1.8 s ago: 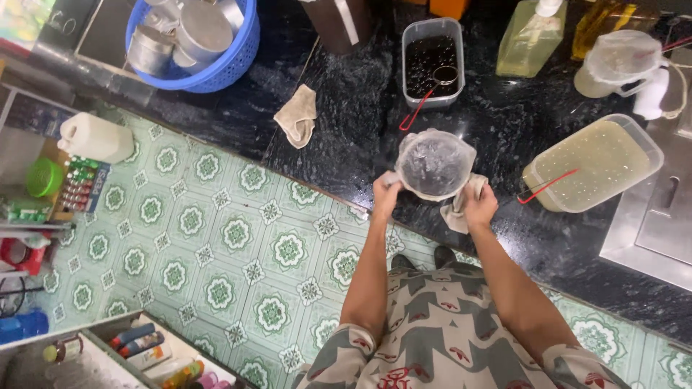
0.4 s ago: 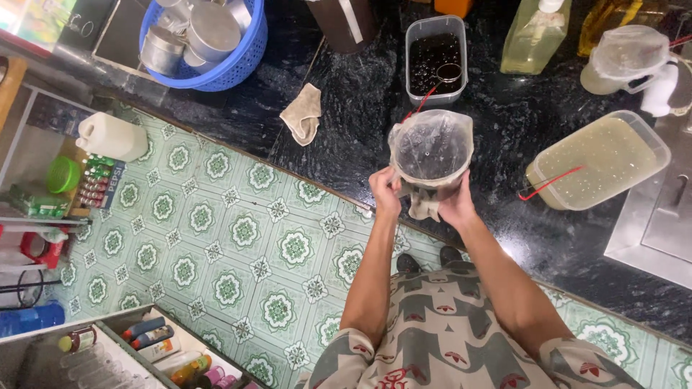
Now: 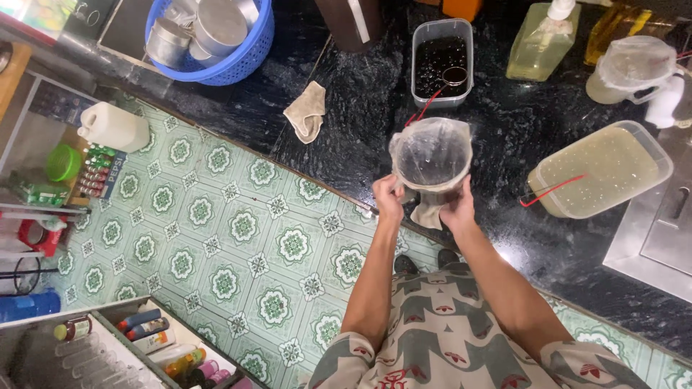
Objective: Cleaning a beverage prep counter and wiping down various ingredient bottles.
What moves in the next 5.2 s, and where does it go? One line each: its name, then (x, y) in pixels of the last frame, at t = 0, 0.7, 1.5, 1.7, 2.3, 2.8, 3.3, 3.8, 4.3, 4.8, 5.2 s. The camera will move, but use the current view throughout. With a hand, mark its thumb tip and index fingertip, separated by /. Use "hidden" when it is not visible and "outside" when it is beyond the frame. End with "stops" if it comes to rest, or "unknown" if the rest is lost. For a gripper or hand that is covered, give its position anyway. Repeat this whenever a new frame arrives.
large plastic-covered pitcher of dark liquid: (431, 160) (430, 167) (449, 217) (469, 235) (552, 242) (588, 247) (589, 231) stops
beige cloth: (429, 211) (443, 230) (492, 250) (505, 267) (573, 292) (540, 281) (469, 233) (465, 165) (509, 85) (585, 17) (587, 11)
pump bottle of pale yellow syrup: (542, 41) (542, 41) (542, 41) (542, 41) (542, 41) (542, 41) (542, 41) (542, 41) (542, 41) (547, 19) (545, 23)
left hand: (392, 177)/(396, 188) (395, 185)/(399, 197) (412, 232)/(417, 242) (426, 249)/(433, 257) (508, 261)/(513, 270) (526, 256)/(527, 259) (476, 233)/(478, 214) (452, 164)/(453, 152) (489, 83)/(489, 77) (533, 13)/(520, 5) (537, 13)/(521, 16)
right hand: (469, 175)/(449, 167) (467, 182)/(450, 180) (485, 239)/(493, 241) (499, 264)/(505, 260) (568, 287)/(576, 284) (534, 276)/(537, 272) (472, 232)/(466, 230) (454, 166)/(463, 163) (497, 86)/(505, 86) (563, 21)/(587, 23) (582, 4)/(591, 4)

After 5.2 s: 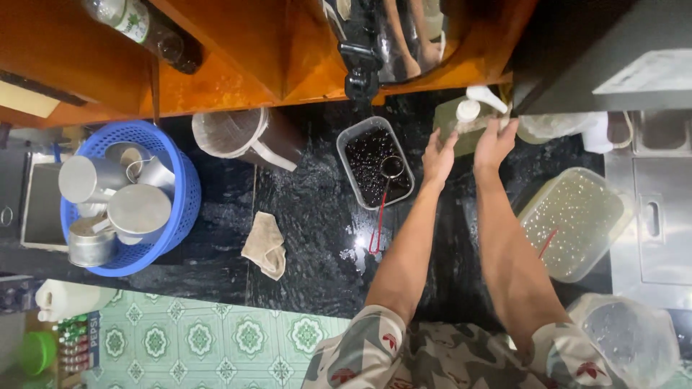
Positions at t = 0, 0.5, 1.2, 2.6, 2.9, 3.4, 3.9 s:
beige cloth: (502, 121) (467, 221) (456, 280) (412, 292) (429, 260) (415, 237) (403, 266)
pump bottle of pale yellow syrup: (463, 123) (436, 203) (426, 261) (398, 249) (400, 253) (396, 255) (395, 271)
left hand: (455, 132)/(438, 127) (443, 227)/(410, 213) (430, 312)/(391, 279) (404, 274)/(382, 248) (402, 280)/(381, 251) (402, 290)/(367, 258) (404, 287)/(374, 269)
right hand: (494, 118)/(501, 112) (459, 215)/(464, 221) (448, 275)/(451, 280) (412, 277)/(409, 268) (433, 252)/(430, 242) (415, 246)/(403, 239) (405, 271)/(391, 264)

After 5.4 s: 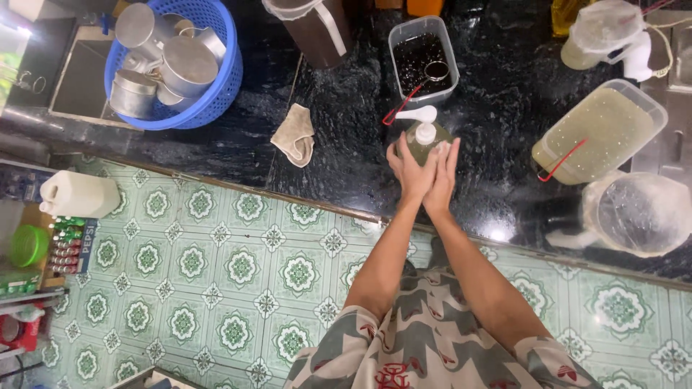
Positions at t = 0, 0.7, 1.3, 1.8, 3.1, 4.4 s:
beige cloth: (443, 150) (452, 173) (467, 158) (468, 167) (475, 158) (463, 165)
pump bottle of pale yellow syrup: (426, 143) (433, 149) (439, 160) (441, 157) (445, 161) (421, 165)
left hand: (436, 151)/(402, 130) (447, 134)/(418, 131) (454, 162)/(441, 126) (449, 143)/(426, 129) (457, 158)/(425, 128) (398, 154)/(389, 145)
right hand: (432, 160)/(445, 140) (444, 130)/(435, 132) (447, 124)/(436, 124) (453, 129)/(442, 132) (436, 132)/(430, 136) (469, 152)/(467, 150)

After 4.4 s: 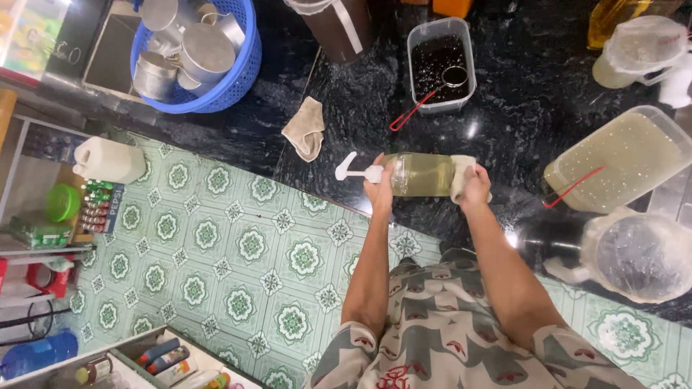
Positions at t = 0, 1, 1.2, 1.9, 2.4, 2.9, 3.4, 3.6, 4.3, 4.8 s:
beige cloth: (463, 177) (486, 210) (489, 212) (489, 209) (455, 211) (420, 223) (360, 184) (362, 181) (442, 224) (484, 233)
stained beige hemmed cloth: (304, 129) (304, 129) (304, 129) (304, 129) (304, 129) (304, 129) (304, 129) (307, 138) (391, 182) (420, 206)
pump bottle of pale yellow syrup: (416, 175) (440, 177) (441, 177) (439, 173) (440, 170) stops
left hand: (391, 164)/(383, 153) (431, 160)/(416, 148) (437, 162)/(420, 148) (448, 159)/(427, 159) (451, 156)/(431, 145) (406, 170)/(386, 156) (333, 165)/(312, 152) (335, 163)/(308, 145) (405, 199)/(402, 190) (417, 201)/(403, 183)
right hand: (470, 165)/(469, 162) (481, 166)/(472, 176) (480, 167)/(473, 178) (469, 167)/(466, 176) (457, 179)/(458, 184) (402, 199)/(395, 189) (336, 165)/(338, 151) (333, 164)/(335, 145) (400, 201)/(406, 191) (441, 204)/(458, 191)

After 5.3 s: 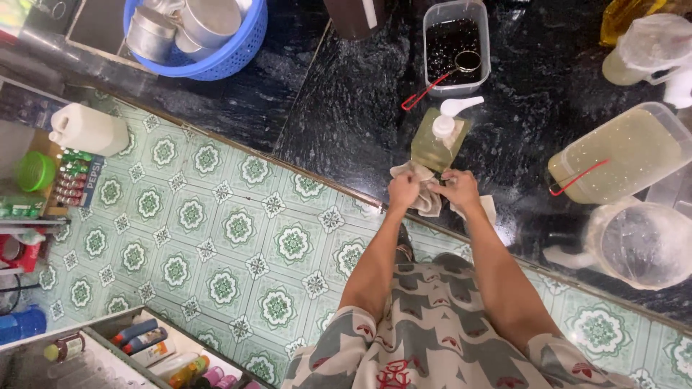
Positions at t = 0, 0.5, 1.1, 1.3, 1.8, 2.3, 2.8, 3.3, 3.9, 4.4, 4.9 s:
beige cloth: (483, 207) (487, 214) (512, 223) (512, 215) (481, 189) (472, 172) (489, 134) (507, 131) (515, 108) (529, 62) (509, 84)
stained beige hemmed cloth: (419, 187) (440, 181) (448, 177) (444, 174) (450, 186) stops
pump bottle of pale yellow syrup: (440, 139) (440, 139) (440, 139) (440, 139) (422, 136) (424, 130) (479, 99) (511, 96) (530, 53) (561, 4) outside
left hand: (416, 175)/(412, 177) (428, 176)/(432, 173) (403, 180)/(389, 164) (413, 176)/(409, 163) (423, 171)/(397, 138) (422, 162)/(409, 126) (455, 134)/(440, 111) (491, 129)/(479, 100) (504, 84)/(501, 80) (534, 65)/(522, 51) (566, 24)/(564, 7)
right hand: (430, 188)/(446, 177) (457, 179)/(462, 171) (505, 174)/(520, 171) (484, 175)/(490, 170) (421, 173)/(457, 129) (414, 160)/(454, 117) (456, 123)/(515, 107) (481, 114)/(533, 119) (495, 107)/(511, 100) (531, 63)/(536, 53) (517, 35)/(567, 15)

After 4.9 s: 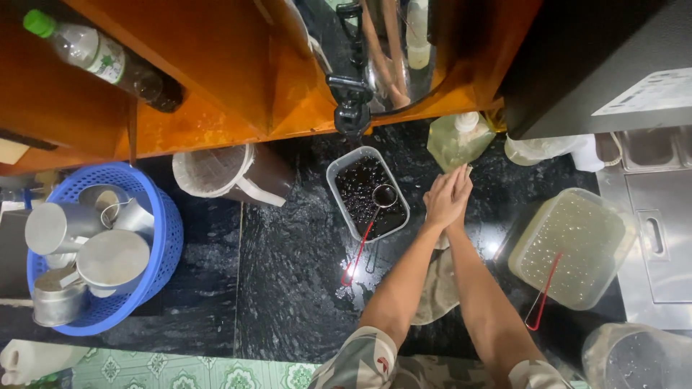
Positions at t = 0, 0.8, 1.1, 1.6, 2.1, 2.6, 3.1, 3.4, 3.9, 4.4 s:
beige cloth: (442, 239) (446, 217) (449, 211) (454, 200) (504, 180) (505, 208) (472, 268) (466, 287) (457, 316) (447, 305)
pump bottle of pale yellow syrup: (460, 140) (457, 136) (452, 137) hidden hidden hidden (444, 132) stops
small plastic-covered measuring jug: (537, 150) (537, 150) (537, 150) (537, 150) (537, 150) (554, 170) (495, 202) (452, 243) (428, 279) (426, 275)
left hand: (468, 186)/(458, 166) (468, 156)/(442, 136) (470, 150)/(448, 134) (468, 150)/(454, 132) (527, 176)/(506, 142) (537, 167)/(535, 149) (482, 227)/(479, 210) (446, 274)/(432, 258) (416, 320)/(397, 297) (447, 329)/(412, 278)
right hand: (428, 191)/(463, 166) (468, 160)/(472, 151) (449, 152)/(468, 136) (449, 144)/(452, 137) (504, 155)/(538, 155) (531, 169)/(581, 167) (480, 222)/(511, 209) (448, 273)/(477, 262) (438, 312)/(462, 298) (434, 313)/(459, 302)

